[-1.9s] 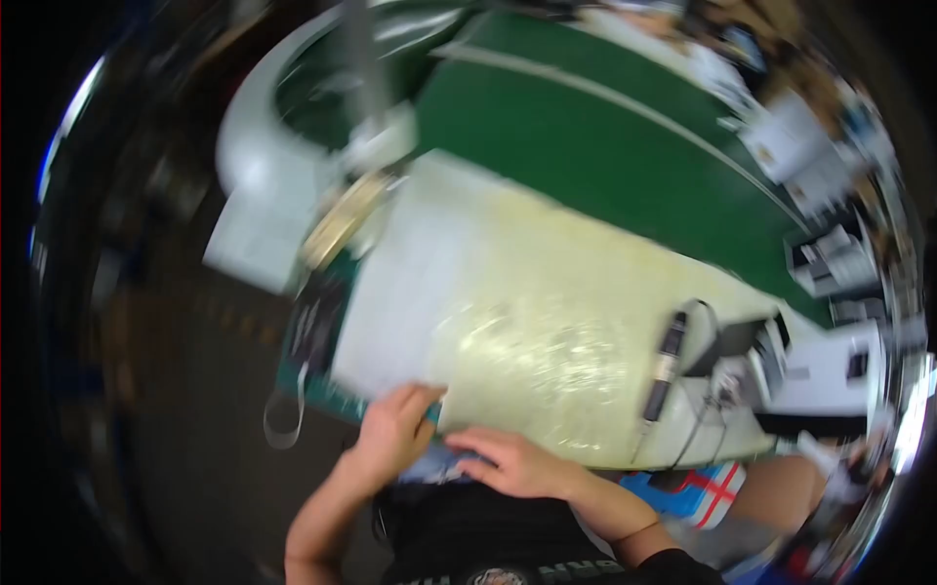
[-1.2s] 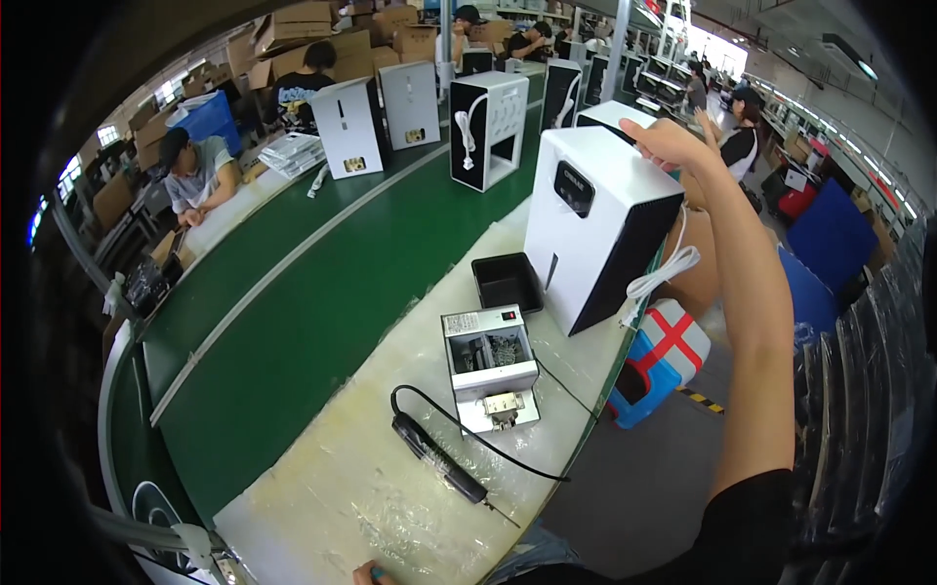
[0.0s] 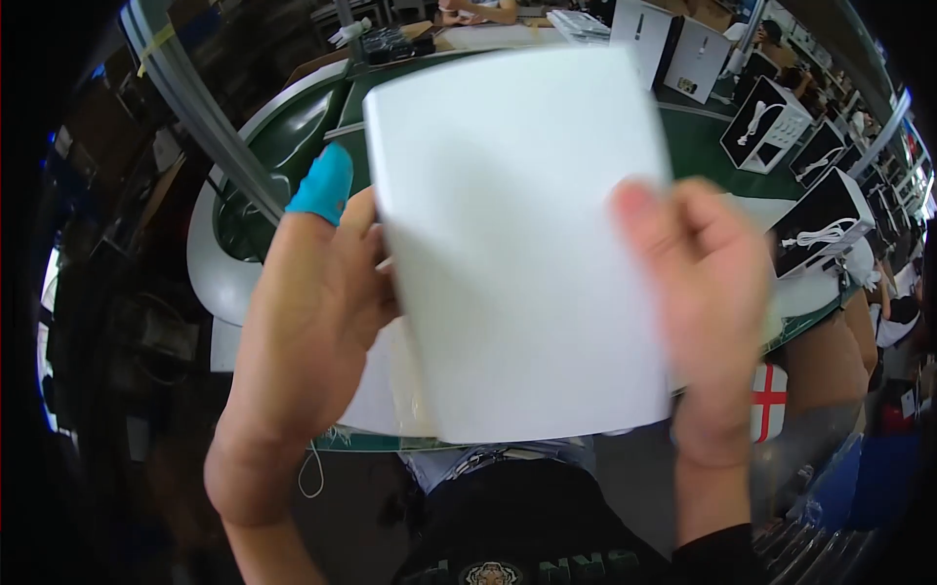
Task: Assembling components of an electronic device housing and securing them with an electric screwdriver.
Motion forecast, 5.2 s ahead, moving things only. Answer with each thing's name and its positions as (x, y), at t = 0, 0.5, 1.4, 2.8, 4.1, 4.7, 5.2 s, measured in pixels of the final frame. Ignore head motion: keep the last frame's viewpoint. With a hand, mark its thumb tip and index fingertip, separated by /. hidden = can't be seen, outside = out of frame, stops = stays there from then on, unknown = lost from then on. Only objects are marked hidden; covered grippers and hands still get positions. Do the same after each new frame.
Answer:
white and black appliance housing: (520, 249) (427, 322) (531, 210) (450, 251) (385, 251) (365, 286) (425, 232)
black electric screwdriver: (607, 304) (607, 304) (785, 311) (758, 220) (721, 246) (500, 233) (798, 228)
left hand: (319, 166)/(439, 183) (255, 259)/(284, 249) (585, 339)/(603, 280) (616, 339)/(610, 299) (484, 379)/(467, 310) (498, 385)/(479, 308) (454, 367)/(463, 304)
right hand: (623, 192)/(635, 245) (348, 474)/(334, 435) (781, 307)/(777, 277) (817, 235)/(823, 150) (873, 270)/(796, 96) (540, 311)/(616, 64) (837, 219)/(838, 176)

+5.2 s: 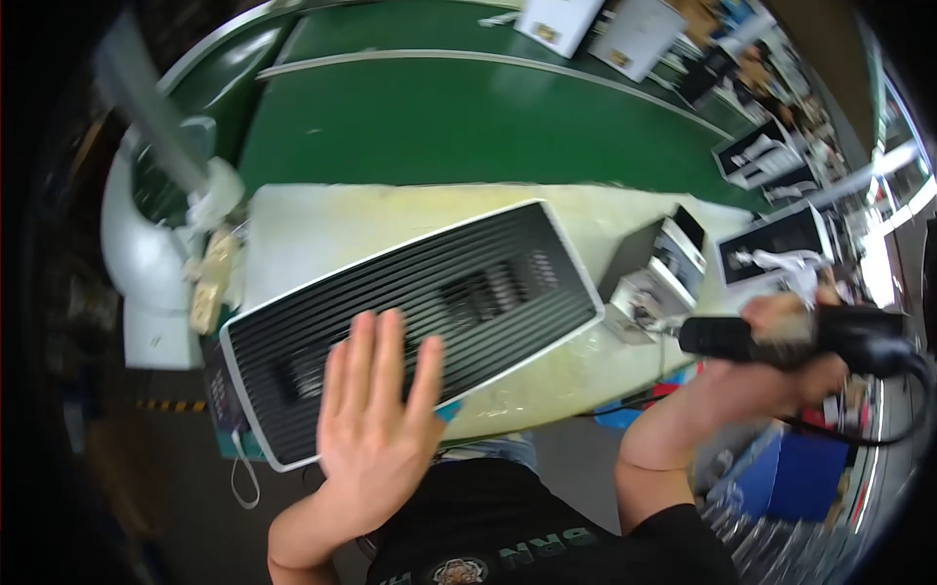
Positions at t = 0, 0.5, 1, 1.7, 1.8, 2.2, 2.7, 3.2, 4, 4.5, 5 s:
white and black appliance housing: (410, 329) (445, 289) (430, 310) (409, 311) (404, 313) (409, 308) (381, 319) (453, 293) (418, 367) (466, 380) (458, 392)
black electric screwdriver: (791, 339) (721, 310) (687, 469) (577, 531) (577, 532) (396, 569) (239, 554) (736, 449) (655, 349) (749, 323) (808, 329)
left hand: (409, 406)/(422, 343) (422, 399)/(425, 336) (383, 434)/(350, 395) (358, 425)/(360, 415) (354, 430)/(358, 414) (374, 432)/(333, 378) (367, 440)/(344, 384) (386, 413)/(330, 368) (272, 373)/(273, 357) (437, 262)/(425, 260) (562, 336)/(583, 295)
right hand: (830, 355)/(838, 292) (742, 316)/(744, 293) outside/(869, 338) unknown

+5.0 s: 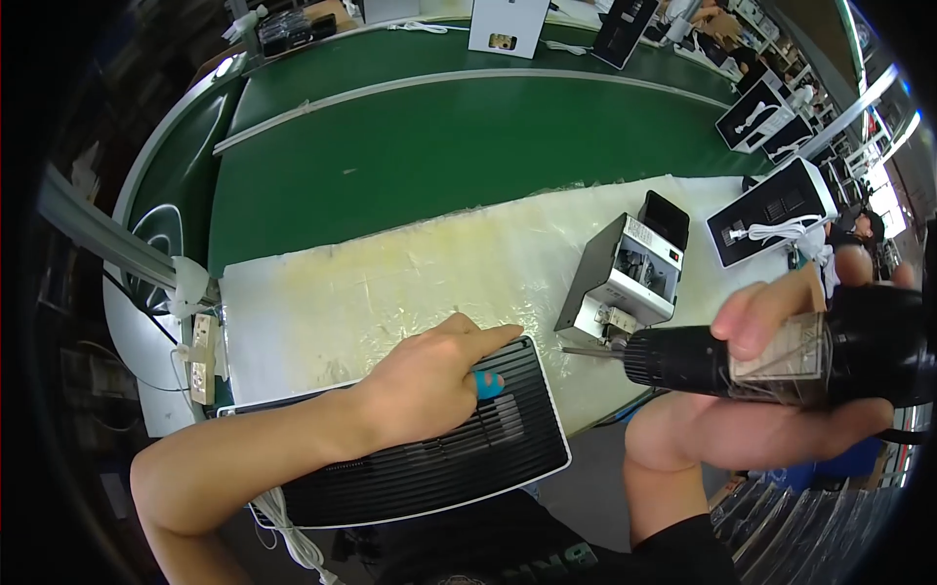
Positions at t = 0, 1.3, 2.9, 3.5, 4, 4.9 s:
white and black appliance housing: (403, 439) (412, 429) (419, 413) (425, 388) (414, 379) (400, 419)
black electric screwdriver: (776, 358) (777, 323) (381, 276) (750, 311) (692, 321) (192, 399)
left hand: (486, 379)/(508, 331) (487, 359)/(506, 311) (383, 378)/(412, 340) (322, 362)/(324, 328) (254, 449)/(250, 394) (344, 434)/(313, 400)
right hand: (885, 415)/(868, 249) (827, 353)/(796, 259) (306, 413)/(413, 149) (724, 397)/(702, 223) (706, 327)/(739, 301) (147, 464)/(203, 258)

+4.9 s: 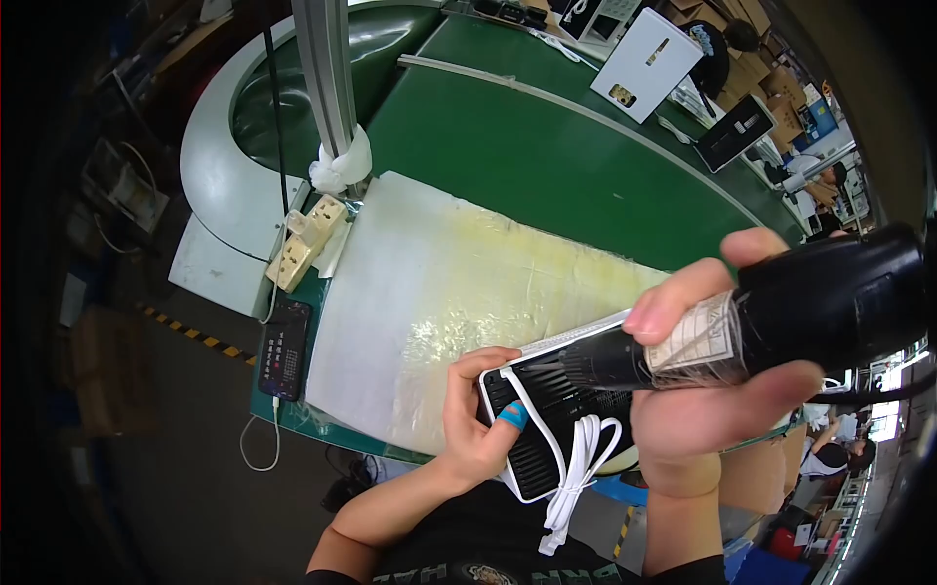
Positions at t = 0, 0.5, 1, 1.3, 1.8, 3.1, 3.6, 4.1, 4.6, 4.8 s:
white and black appliance housing: (564, 409) (556, 429) (619, 374) (619, 376) (597, 399) (591, 371) (606, 291) (745, 193) (760, 211) (760, 211)
black electric screwdriver: (732, 329) (740, 328) (778, 425) (757, 415) (783, 407) (791, 444) (789, 447) (793, 414) (780, 392) (774, 373)
left hand: (517, 405)/(499, 360) (514, 406)/(498, 361) (485, 395)/(467, 345) (486, 403)/(467, 352) (517, 399)/(498, 357) (486, 362)/(485, 385) (582, 155)/(596, 148) (744, 157)/(773, 173) (714, 228)/(740, 226) (579, 311)/(602, 297)
right hand: (785, 375)/(718, 219) (802, 417)/(736, 203) (794, 428)/(804, 416) (768, 417)/(781, 405) (898, 447)/(860, 269) (822, 456)/(844, 403) (798, 463)/(822, 423) (800, 430)/(814, 389) (794, 406)/(805, 366) (790, 389)/(799, 348)

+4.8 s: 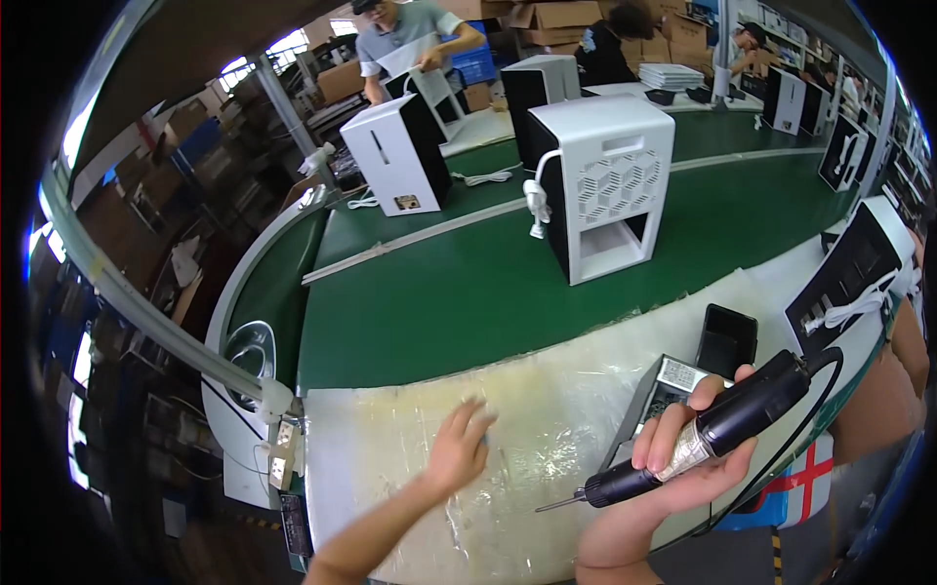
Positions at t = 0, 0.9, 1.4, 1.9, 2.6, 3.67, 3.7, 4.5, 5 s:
black electric screwdriver: (700, 436) (728, 518) (670, 506) (598, 486) (622, 475) outside outside outside (659, 514)
white and black appliance housing: hidden hidden (344, 273) (369, 246) (358, 251) (390, 516) (390, 516) (395, 515) (396, 505)
left hand: (477, 441)/(492, 419) (394, 541)/(400, 526) (370, 526)/(374, 509) (348, 162)/(336, 169) (283, 221)/(276, 209) (332, 583)/(293, 559) outside/(317, 568) (476, 565)/(473, 540) (430, 571)/(417, 539)
right hand: (753, 436)/(746, 358) (732, 549)/(811, 474) (651, 540)/(741, 470) (620, 513)/(648, 438) (658, 486)/(665, 425) unknown

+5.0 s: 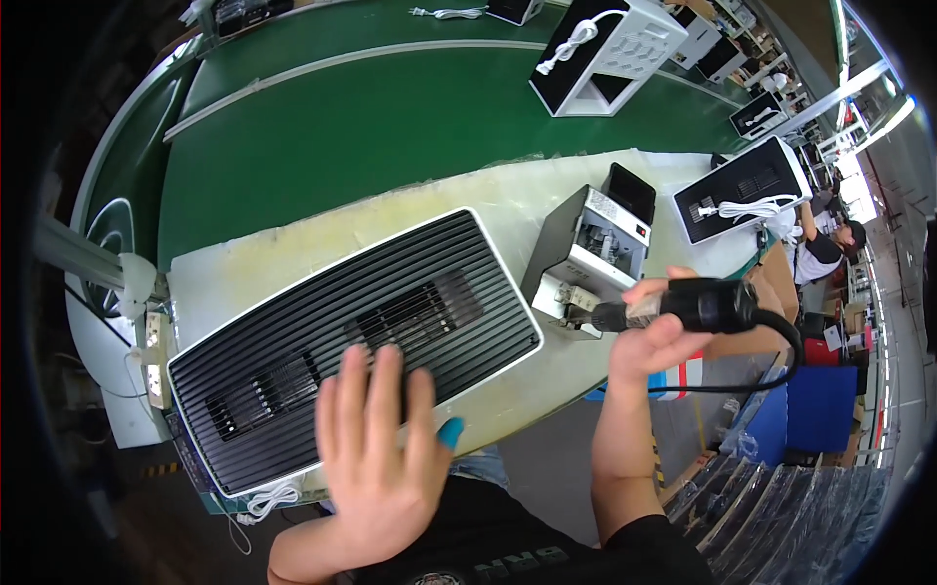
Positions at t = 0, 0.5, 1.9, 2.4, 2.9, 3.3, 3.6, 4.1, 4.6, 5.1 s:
black electric screwdriver: (674, 309) outside (662, 547) (646, 571) (639, 538) outside outside outside (751, 406) (667, 335)
white and black appliance housing: (351, 351) (346, 360) (331, 361) (331, 361) (344, 357) (338, 367) (338, 367) (334, 375) (345, 348) (370, 308)
left hand: (431, 429)/(411, 385) (367, 443)/(325, 404) (387, 454)/(384, 433) (394, 452)/(378, 443) (374, 450)/(339, 401) (363, 440)/(337, 407) (360, 440)/(337, 408) (353, 443)/(339, 411) (356, 436)/(333, 399) (309, 452)/(278, 414)

